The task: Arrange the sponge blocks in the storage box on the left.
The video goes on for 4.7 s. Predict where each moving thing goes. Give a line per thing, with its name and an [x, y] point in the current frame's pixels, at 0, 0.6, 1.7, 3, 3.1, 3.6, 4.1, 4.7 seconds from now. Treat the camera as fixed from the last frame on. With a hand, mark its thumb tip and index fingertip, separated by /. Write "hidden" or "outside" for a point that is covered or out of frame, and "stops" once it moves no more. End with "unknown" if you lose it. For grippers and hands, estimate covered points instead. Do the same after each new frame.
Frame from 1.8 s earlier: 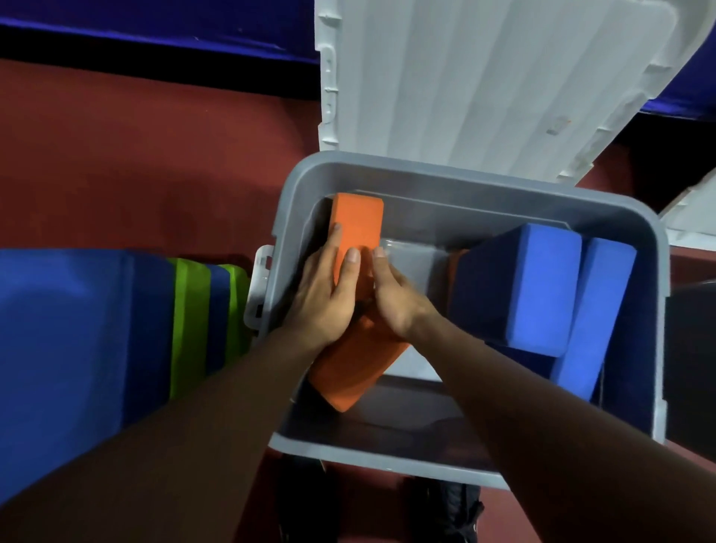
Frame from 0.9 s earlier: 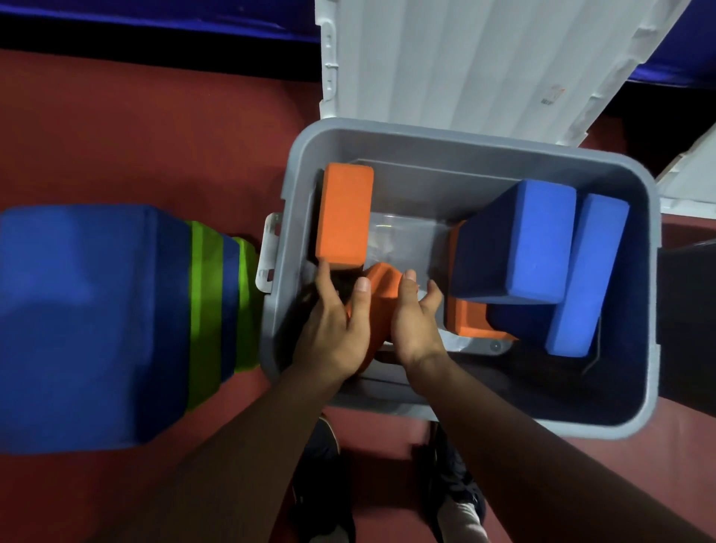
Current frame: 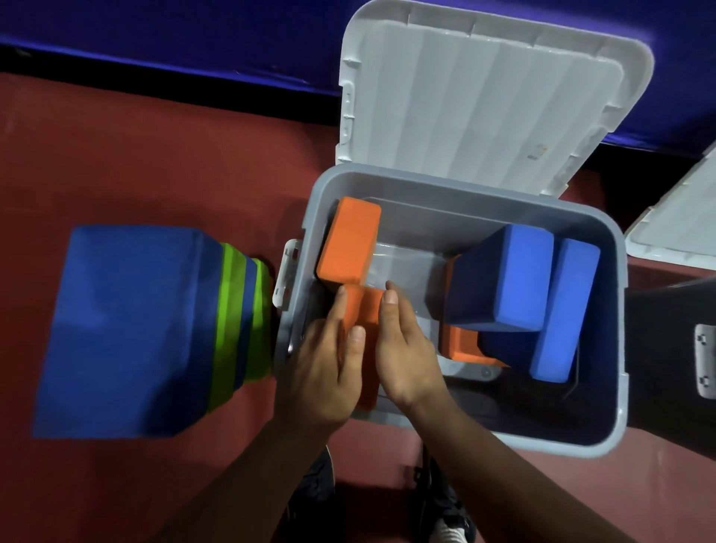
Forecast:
orange sponge block: [364, 330] [352, 326] [372, 300] [357, 336] stops
blue sponge block: [509, 278] [509, 278] [509, 278] [509, 278] [509, 278] [509, 278] [543, 279] [505, 266]
left hand: [351, 321]/[342, 286] [347, 317]/[336, 282] [370, 292]/[356, 265] [342, 280]/[331, 256] [347, 282]/[334, 260] [351, 285]/[331, 265] [393, 282]/[388, 255] [522, 273]/[490, 246]
right hand: [393, 290]/[387, 274] [378, 287]/[370, 279] [383, 283]/[383, 274] [364, 256]/[378, 232] [356, 258]/[368, 226] [371, 263]/[380, 231] [478, 258]/[490, 228] [536, 271]/[553, 252]

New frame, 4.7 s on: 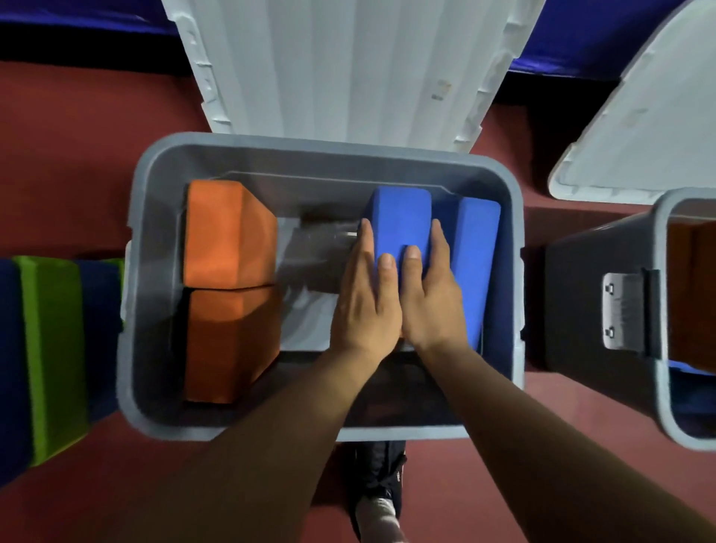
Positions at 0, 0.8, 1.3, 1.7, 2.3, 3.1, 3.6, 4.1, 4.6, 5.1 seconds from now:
orange sponge block: [224, 234] [211, 217] [220, 228] stops
orange sponge block: [227, 343] [227, 343] [227, 346] [228, 340] [218, 339] [200, 356] [187, 337] [201, 344] [200, 345] [194, 349]
blue sponge block: [402, 235] [279, 226] [297, 233] stops
left hand: [385, 255]/[364, 219] [249, 248]/[246, 217] [205, 286]/[199, 253] [205, 316]/[193, 280] [181, 322]/[176, 286] [162, 321]/[153, 275] [158, 321]/[149, 276] [165, 323]/[160, 280] [168, 321]/[160, 282] [157, 320]/[158, 282]
right hand: [411, 247]/[438, 219] [270, 237]/[297, 208] [306, 275]/[330, 269] [234, 306]/[246, 297] [231, 311]/[244, 298] [182, 323]/[221, 300] [180, 316]/[214, 301] [184, 323]/[228, 303] [196, 316]/[217, 289] [182, 305]/[192, 271]

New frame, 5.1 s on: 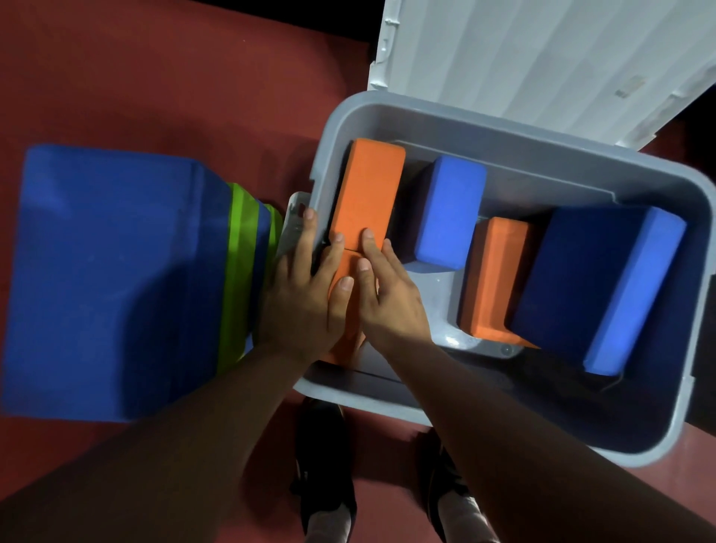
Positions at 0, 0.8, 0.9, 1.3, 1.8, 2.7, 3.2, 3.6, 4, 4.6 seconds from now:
orange sponge block: [369, 193] [380, 182] [378, 182] [386, 181] [390, 181] [392, 194] stops
orange sponge block: [348, 307] [361, 329] [361, 330] [365, 339] [369, 336] [343, 299] stops
blue sponge block: [447, 213] [447, 213] [443, 209] [434, 202] [443, 208] stops
blue sponge block: [606, 288] [606, 288] [606, 288] [606, 288] [606, 288] [603, 260] [568, 271] [509, 347] [431, 330] [423, 314]
left hand: [345, 271]/[336, 234] [404, 226]/[384, 187] [403, 230]/[381, 192] [422, 233]/[394, 187] [444, 242]/[404, 190] [607, 317]/[581, 277] [594, 298]/[544, 255] [520, 267]/[483, 231] [432, 269]/[404, 230] [410, 281]/[393, 240]
right hand: [362, 261]/[367, 229] [475, 223]/[499, 213] [467, 213]/[484, 208] [449, 209]/[462, 203] [464, 214]/[480, 204] [645, 305]/[640, 289] [622, 300]/[623, 261] [579, 277]/[574, 248] [471, 269]/[480, 254] [437, 268]/[467, 239]

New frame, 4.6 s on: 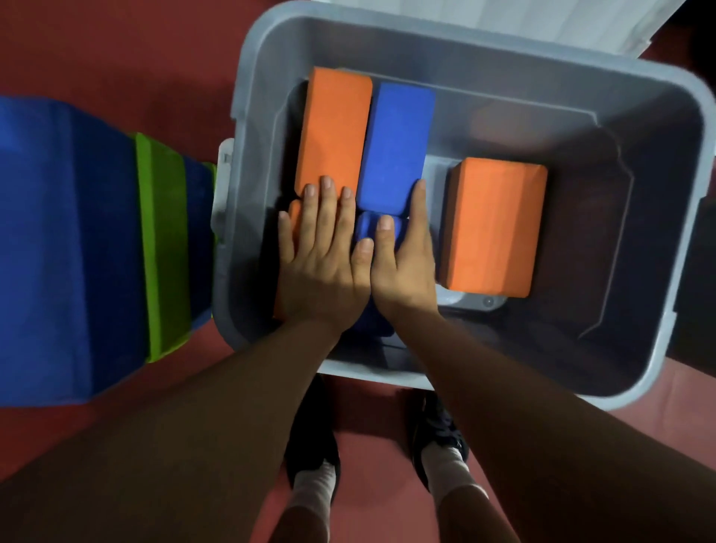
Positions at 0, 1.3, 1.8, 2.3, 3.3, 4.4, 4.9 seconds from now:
blue sponge block: [375, 269] [427, 264] stops
orange sponge block: [494, 227] [512, 209] [503, 209] [503, 216] [463, 141] [463, 162] [463, 162]
blue sponge block: [56, 252] [56, 252] [56, 252] [56, 252] [56, 252] [79, 220] [136, 211]
left hand: [357, 233]/[339, 189] [501, 242]/[474, 217] [515, 242]/[482, 210] [488, 198]/[463, 174] [453, 179]/[442, 134] outside outside
right hand: [388, 216]/[423, 181] [523, 235]/[530, 235] [556, 225]/[559, 220] [562, 171]/[562, 172] [478, 151]/[494, 125] [28, 187]/[133, 137] [9, 256]/[85, 198]

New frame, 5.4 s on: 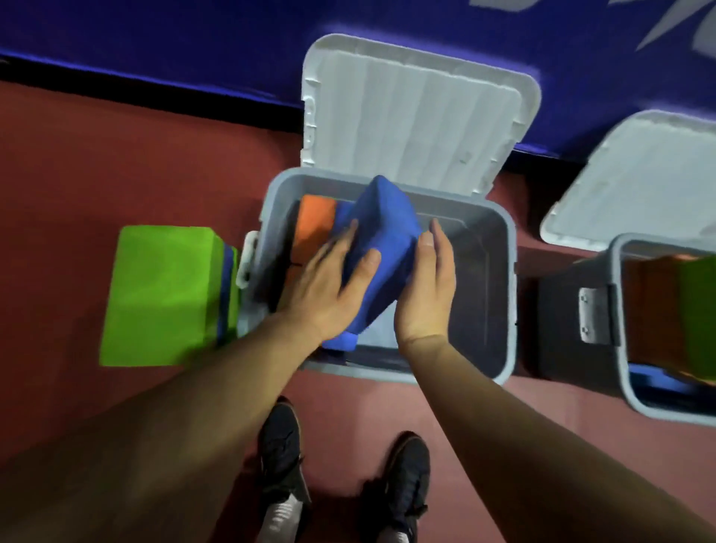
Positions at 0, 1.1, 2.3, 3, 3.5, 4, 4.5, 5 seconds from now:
blue sponge block: [380, 249] [387, 310] stops
green sponge block: [162, 296] [162, 296] [162, 296] [206, 242] [471, 251] [457, 289] [426, 242] [421, 250]
left hand: [371, 246]/[354, 222] [385, 296]/[374, 269] [241, 241]/[224, 214] [195, 255]/[172, 229] [484, 177]/[462, 224] [464, 246]/[454, 230] [424, 233]/[415, 226] [407, 245]/[398, 218]
right hand: [423, 235]/[429, 221] [402, 295]/[408, 282] [263, 238]/[280, 218] [226, 242]/[246, 221] [530, 227]/[526, 226] [488, 247]/[493, 245] [432, 238]/[447, 227] [427, 241]/[446, 229]

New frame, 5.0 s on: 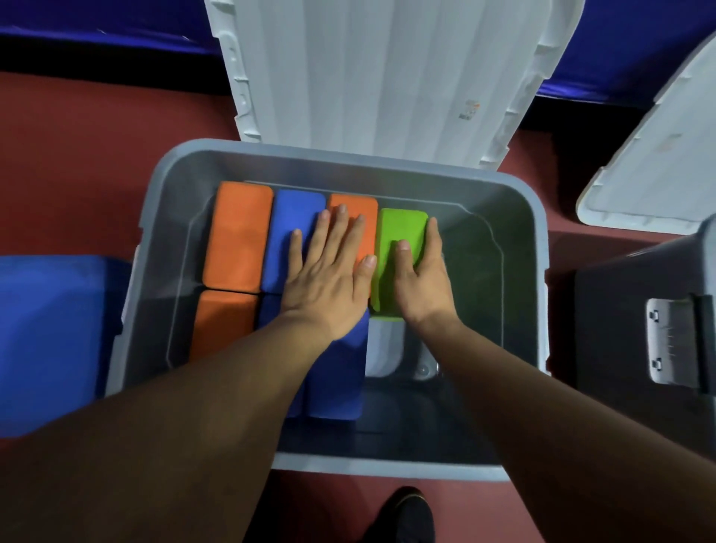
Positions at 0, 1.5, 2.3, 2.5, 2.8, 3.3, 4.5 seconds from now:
green sponge block: [399, 252] [412, 233] [411, 256] stops
blue sponge block: [56, 338] [56, 338] [73, 335] [96, 324] [61, 321] [193, 150] [400, 346]
left hand: [367, 252]/[356, 209] [279, 267]/[270, 218] outside outside outside [53, 117]/[132, 133] [401, 340]/[380, 278]
right hand: [403, 241]/[434, 219] [385, 232]/[416, 204] outside/[29, 251] [40, 329]/[103, 310] [0, 328]/[69, 303] [120, 85]/[227, 125] [431, 324]/[432, 294]

